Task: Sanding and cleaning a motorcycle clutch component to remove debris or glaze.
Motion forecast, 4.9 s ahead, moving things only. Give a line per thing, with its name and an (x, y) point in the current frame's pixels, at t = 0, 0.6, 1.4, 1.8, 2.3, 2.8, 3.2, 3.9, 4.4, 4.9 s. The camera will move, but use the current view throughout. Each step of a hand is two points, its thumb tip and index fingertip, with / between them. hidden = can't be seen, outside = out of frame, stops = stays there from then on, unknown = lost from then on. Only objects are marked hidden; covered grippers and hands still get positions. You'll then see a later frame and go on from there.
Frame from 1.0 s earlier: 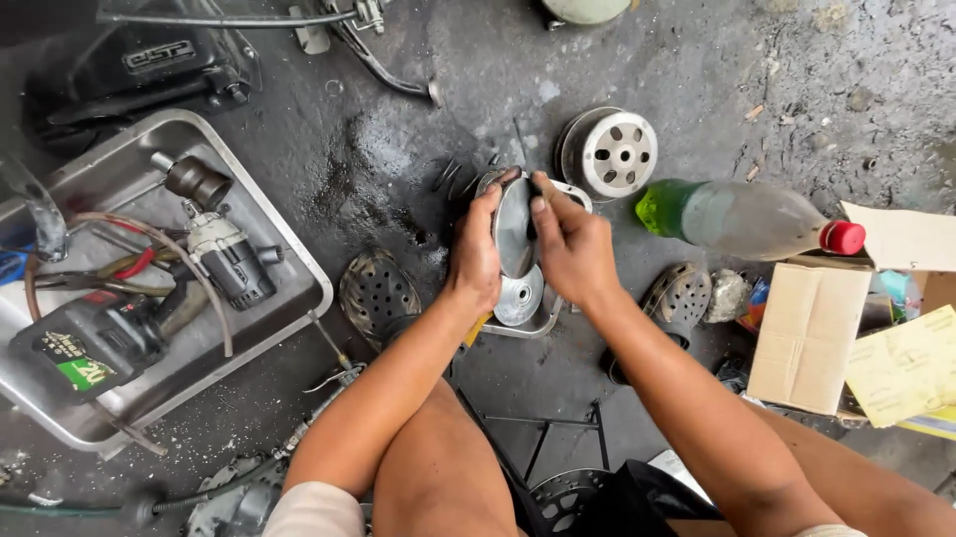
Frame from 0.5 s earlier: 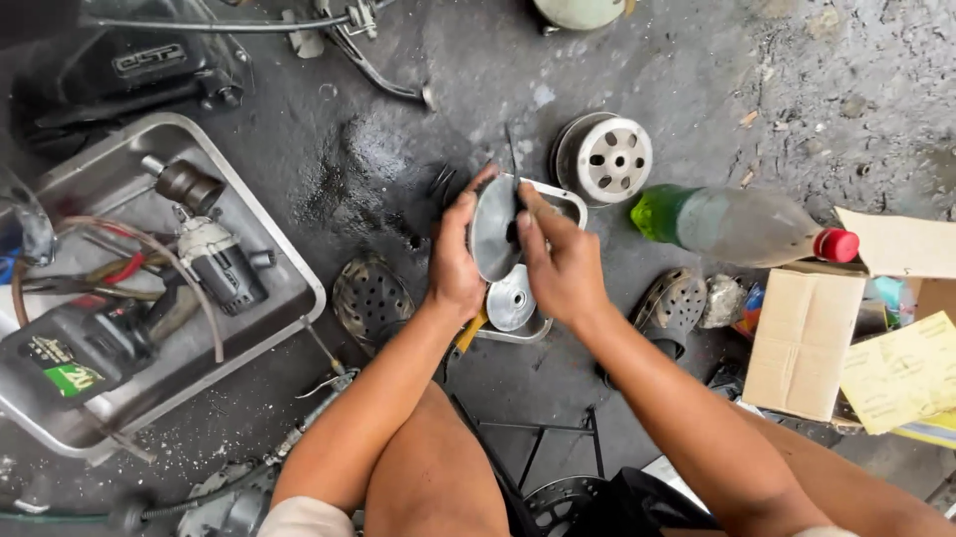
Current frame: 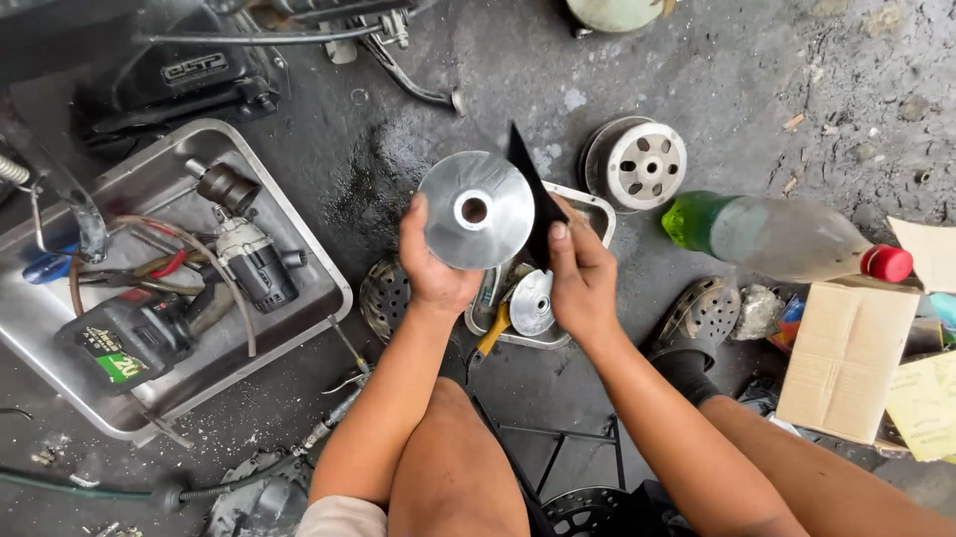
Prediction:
silver pulley face disc: (475, 210) (492, 226) (540, 233) (528, 201) (536, 212) (534, 210) (512, 197) (485, 252) (463, 259) (475, 253)
dark gray sandpaper sheet: (535, 191) (538, 174) (567, 175) (561, 173) (556, 198) (558, 203) (576, 151) (589, 128) (598, 132) (598, 132)
yellow-handled brush: (494, 327) (494, 327) (494, 327) (494, 327) (494, 327) (494, 327) (494, 327) (494, 327) (494, 333) (500, 351)
left hand: (414, 204)/(444, 172) (470, 184)/(518, 174) (524, 194)/(532, 176) (516, 191)/(520, 165) (532, 207)/(525, 171) (523, 199)/(511, 162) (446, 176)/(485, 152) (461, 234)/(473, 227) (429, 229)/(454, 224) (430, 223)/(466, 220)
right hand: (560, 226)/(546, 208) (527, 227)/(519, 191) (560, 229)/(557, 195) (557, 223)/(551, 197) (565, 219)/(553, 215) (567, 209)/(551, 240) (599, 149)/(592, 171) (617, 159)/(615, 156) (509, 332)/(502, 322) (492, 348)/(494, 339)

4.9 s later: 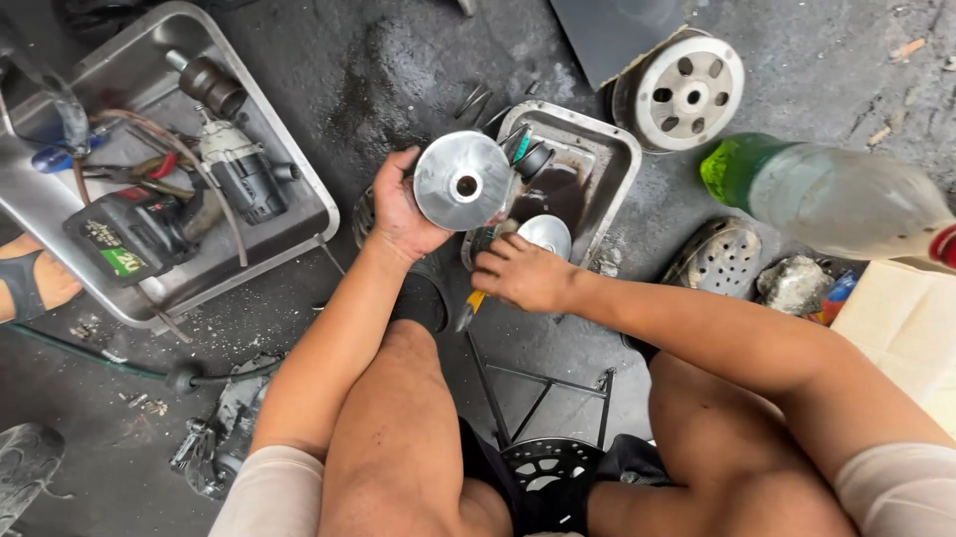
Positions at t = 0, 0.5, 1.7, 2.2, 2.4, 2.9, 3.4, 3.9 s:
silver pulley face disc: (463, 182) (489, 208) (566, 201) (557, 199) (551, 192) (521, 213) (507, 224) (508, 218)
yellow-handled brush: (480, 292) (585, 224) (629, 268) (640, 267) (635, 274) (661, 199) (591, 231) (591, 233)
left hand: (413, 143)/(458, 143) (461, 159)/(516, 170) (560, 166)/(586, 191) (535, 158)/(569, 167) (527, 152)/(559, 159) (501, 164)/(538, 175) (491, 176)/(532, 187) (488, 166)/(537, 194)
right hand: (479, 287)/(483, 278) (560, 221)/(574, 203) (578, 262)/(569, 247) (590, 266)/(579, 252) (593, 268)/(580, 255) (612, 192)/(606, 175) (561, 230)/(577, 196) (560, 229)/(581, 189)

